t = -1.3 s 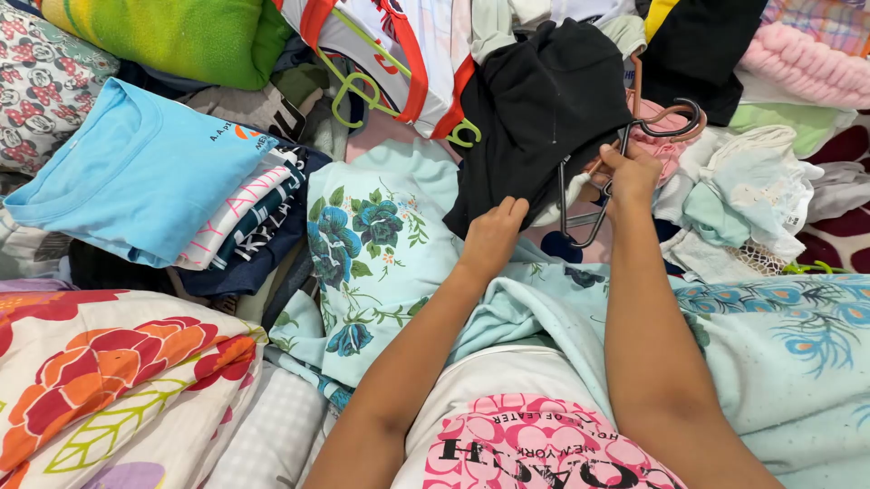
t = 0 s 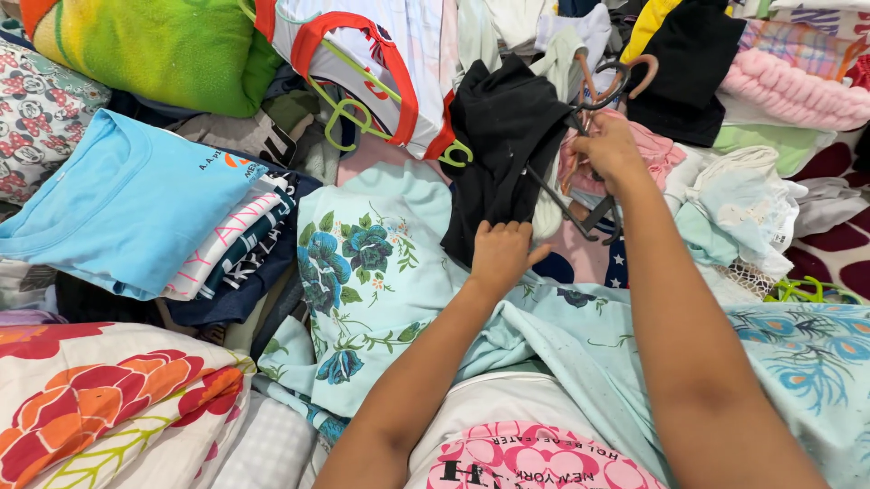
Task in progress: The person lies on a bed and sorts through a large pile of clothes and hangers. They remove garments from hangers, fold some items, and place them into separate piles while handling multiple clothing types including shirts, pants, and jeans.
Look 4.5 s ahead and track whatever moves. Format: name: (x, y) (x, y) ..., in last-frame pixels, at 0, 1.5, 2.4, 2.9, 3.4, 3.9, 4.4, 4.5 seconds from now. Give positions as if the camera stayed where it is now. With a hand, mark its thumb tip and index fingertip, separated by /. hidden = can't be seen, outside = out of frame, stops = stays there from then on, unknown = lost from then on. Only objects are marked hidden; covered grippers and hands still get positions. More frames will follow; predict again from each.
black shorts: (500, 143) (535, 133) (543, 126) (543, 126) (549, 137) (544, 141) (536, 138) (536, 138)
black hanger: (578, 156) (734, 157) (744, 199) stops
brown hanger: (591, 143) (727, 163) (732, 185) stops
left hand: (545, 246)/(520, 246) (561, 178)/(538, 158) (560, 147)/(555, 149) (561, 149)/(556, 151) (507, 125)/(512, 125) (466, 99)/(473, 95) (582, 134)/(589, 128) (603, 140)/(609, 135)
right hand: (571, 144)/(571, 130) (743, 179)/(779, 173) (582, 149)/(572, 154) (580, 152)/(572, 154) (582, 155)/(573, 157) (599, 153)/(592, 159) (590, 142)/(582, 152) (603, 154)/(597, 161)

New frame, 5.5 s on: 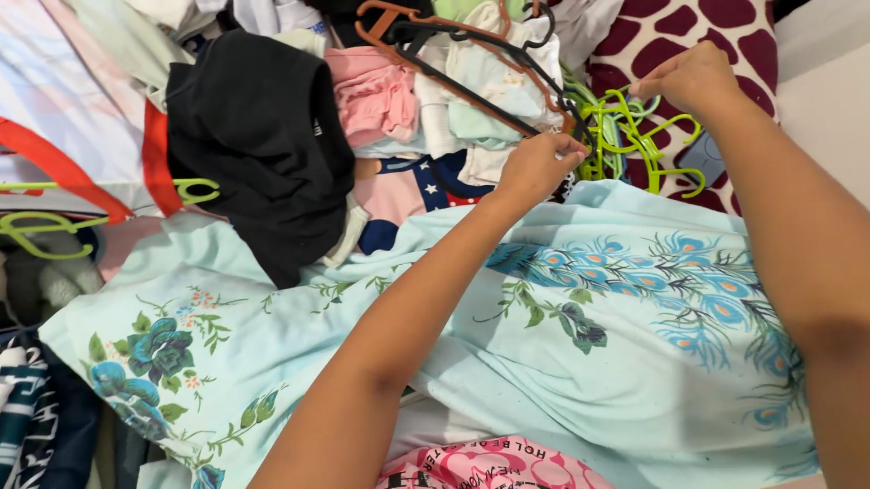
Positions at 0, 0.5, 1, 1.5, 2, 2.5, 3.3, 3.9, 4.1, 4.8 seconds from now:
black hanger: (489, 75) (489, 75) (489, 75) (489, 75) (489, 75) (489, 75) (489, 75) (552, 66) (624, 18) (639, 68)
brown hanger: (476, 65) (476, 65) (476, 65) (476, 65) (476, 65) (476, 65) (476, 65) (530, 77) (494, 38) (604, 39)
left hand: (581, 156)/(581, 154) (559, 179)/(568, 171) (531, 187)/(541, 179) (528, 183)/(540, 174) (527, 183)/(540, 173) (521, 182)/(534, 172) (489, 153)/(503, 134) (443, 87)/(435, 93) (409, 82)/(411, 87) (602, 122)/(604, 80)
right hand: (637, 94)/(646, 88) (678, 102)/(678, 80) (647, 128)/(635, 91) (642, 109)/(640, 63) (626, 114)/(622, 76) (632, 74)/(631, 53) (542, 141)/(546, 123) (630, 68)/(618, 57) (688, 18)/(677, 10) (612, 45)/(624, 14)

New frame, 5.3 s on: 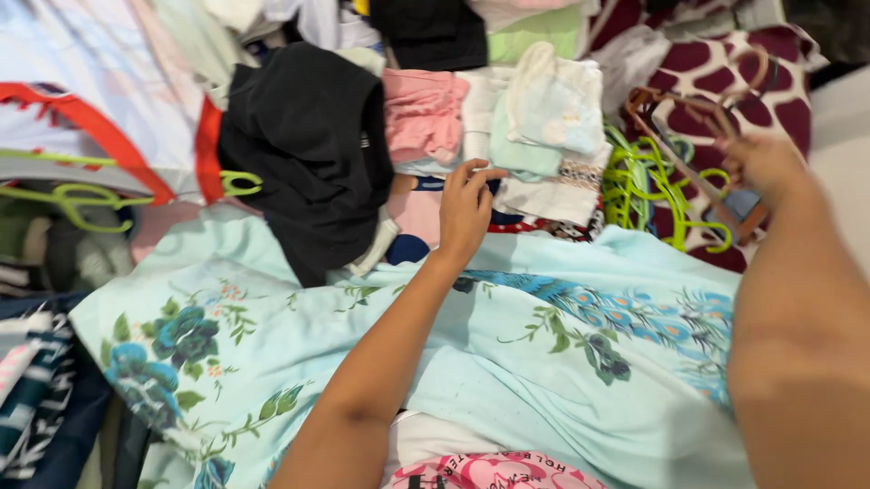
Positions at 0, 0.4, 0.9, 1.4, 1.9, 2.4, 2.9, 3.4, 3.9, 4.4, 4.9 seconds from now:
black shorts: (309, 149) (276, 170) (293, 139) (272, 171) outside stops
lime green hanger: (92, 183) (92, 183) (92, 183) (92, 183) (45, 142) (22, 150) (161, 171) (246, 89) (309, 30) (320, 86) (320, 86)
white jersey with red trim: (102, 102) (102, 102) (102, 102) (102, 102) (63, 50) (46, 67) (203, 145) stops
left hand: (484, 191)/(501, 176) (350, 195)/(346, 172) (380, 193)/(364, 170) (205, 196)/(214, 190) (159, 172)/(156, 162) (92, 181)/(85, 169) (210, 192)/(226, 182) (25, 126)/outside outside (46, 164)/(22, 144) (142, 344)/(122, 363)
right hand: (719, 140)/(716, 148) (694, 161)/(720, 163) (398, 111)/(396, 92) (339, 151)/(360, 87) (202, 180)/(151, 155) (221, 165)/(214, 154) (225, 148)/(218, 147) (271, 86)/(259, 82) (319, 91)/(295, 59) (135, 5)/outside outside/(63, 7)

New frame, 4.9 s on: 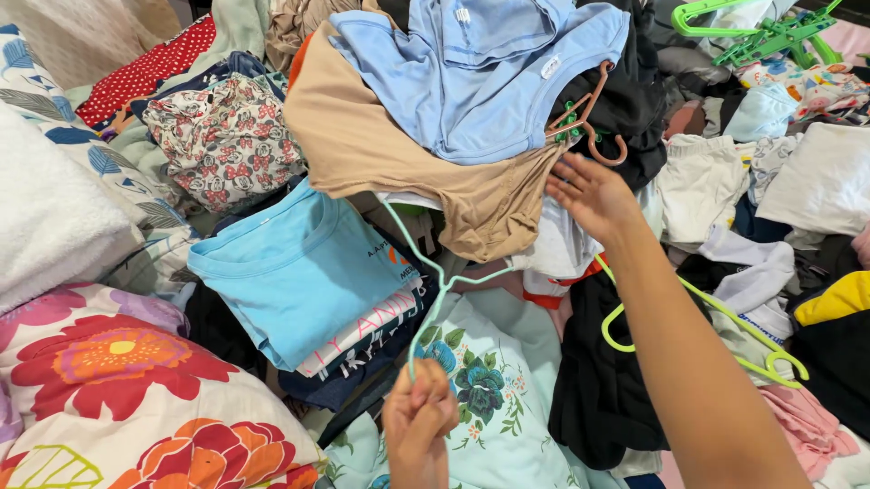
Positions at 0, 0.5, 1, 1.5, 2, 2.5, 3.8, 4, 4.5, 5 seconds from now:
lime green hanger: (680, 310) (680, 310) (680, 310) (680, 310) (680, 310) (680, 310) (724, 315) (752, 330) (761, 355) (708, 335)
mint wire hanger: (446, 272) (467, 272) (412, 304) hidden hidden hidden (425, 272) (431, 273) (456, 290) (469, 306)
periwinkle blue garment: (476, 75) (476, 75) (492, 104) (454, 233) (462, 242) (464, 245) outside stops
reddish-brown hanger: (582, 120) (614, 122) (616, 161) (531, 313) (578, 284) (715, 373) (718, 352) (783, 379) (807, 424) (773, 472)
left hand: (442, 407)/(420, 403) (471, 373)/(472, 331) (527, 367)/(508, 308) (491, 368)/(479, 330) (498, 394)/(510, 376) (489, 367)/(486, 343) (428, 322)/(403, 287) (433, 320)/(421, 290) (488, 359)/(479, 301) (515, 408)/(537, 369)
right hand: (583, 157)/(562, 155) (592, 122)/(586, 131) (565, 155)/(559, 164) (506, 282)/(522, 260) (572, 228)/(576, 212) (720, 241)/(693, 230) (739, 320)/(747, 309) (776, 327)/(795, 320) (824, 361)/(821, 344) (730, 342)/(761, 327)

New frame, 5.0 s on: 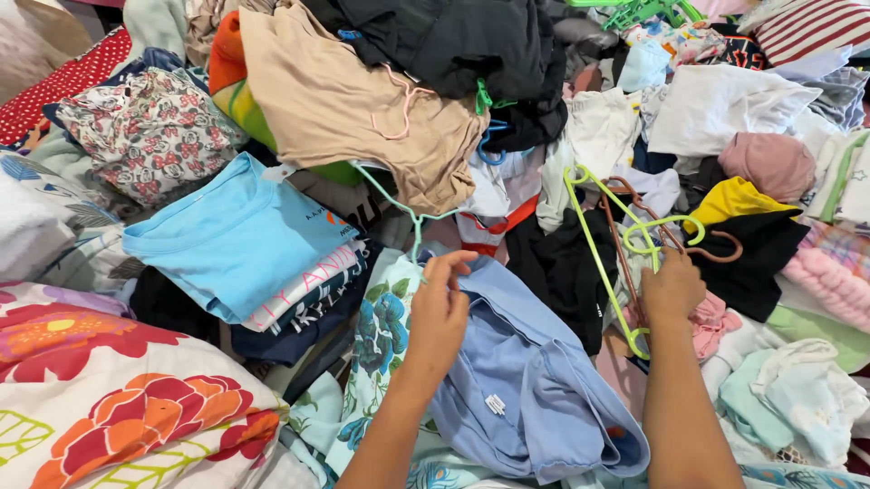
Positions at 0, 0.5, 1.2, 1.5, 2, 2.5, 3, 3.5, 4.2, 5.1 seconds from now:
lime green hanger: (618, 251) (674, 160) (580, 291) (583, 284) (590, 265) stops
mint wire hanger: (412, 211) (432, 219) (428, 214) (420, 213) (396, 210) (420, 187) (442, 206) (457, 232) (405, 274) (673, 299)
beige garment: (367, 115) (367, 115) (367, 115) (367, 115) (367, 115) (367, 115) (394, 138) (387, 150) (390, 145) (407, 156)
left hand: (456, 295)/(471, 258) (464, 305)/(482, 272) (462, 296)/(477, 265) (460, 296)/(473, 265) (512, 285)/(524, 249) (418, 192)/(410, 172) (414, 195)/(403, 204) (380, 208)/(370, 211) (362, 196)/(372, 208) (478, 258)/(471, 264)
right hand: (643, 267)/(665, 251) (688, 222)/(693, 208) (616, 326)/(605, 313) (590, 314)/(584, 295) (565, 239)/(566, 208) (456, 195)/(450, 199) (469, 229)/(468, 223) (485, 245)/(485, 240) (465, 286)/(462, 282) (720, 206)/(687, 220)

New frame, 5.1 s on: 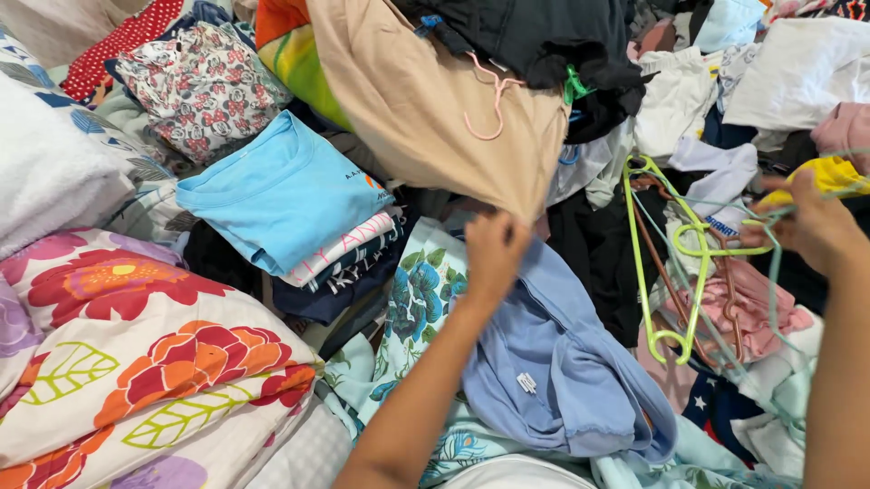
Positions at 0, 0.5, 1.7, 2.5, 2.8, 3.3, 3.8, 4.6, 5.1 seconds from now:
mint wire hanger: (748, 278) (731, 267) stops
beige garment: (449, 115) (496, 142) (374, 165) stops
pink wire hanger: (495, 87) (495, 87) (564, 148) (510, 191) (510, 191) (510, 191) (541, 240) (615, 187) (724, 271)
black pants: (537, 34) (537, 34) (515, 115) (511, 134) (511, 134) (511, 134) (533, 107) (525, 142) (535, 175)
blue clothespin: (430, 22) (430, 22) (445, 117) (379, 125) (483, 202) (748, 322) hidden hidden hidden
green clothespin: (574, 86) (574, 86) (574, 86) (655, 185) (604, 249) (790, 360) hidden hidden hidden
left hand: (522, 228)/(513, 234) (559, 355)/(539, 351) (447, 135)/(430, 94) (364, 112)/(371, 102) (502, 225)/(470, 179) (506, 221)/(470, 183) (456, 193)/(451, 175) (453, 226)/(474, 210) (412, 260)/(411, 270)
right hand: (812, 170)/(764, 186) (647, 173)/(646, 152) (609, 122)/(589, 102) (681, 174)/(663, 160) (627, 230)/(591, 222) (738, 332)/(729, 329) (519, 243)/(520, 210) (781, 155)/(714, 170) (801, 255)/(809, 253)

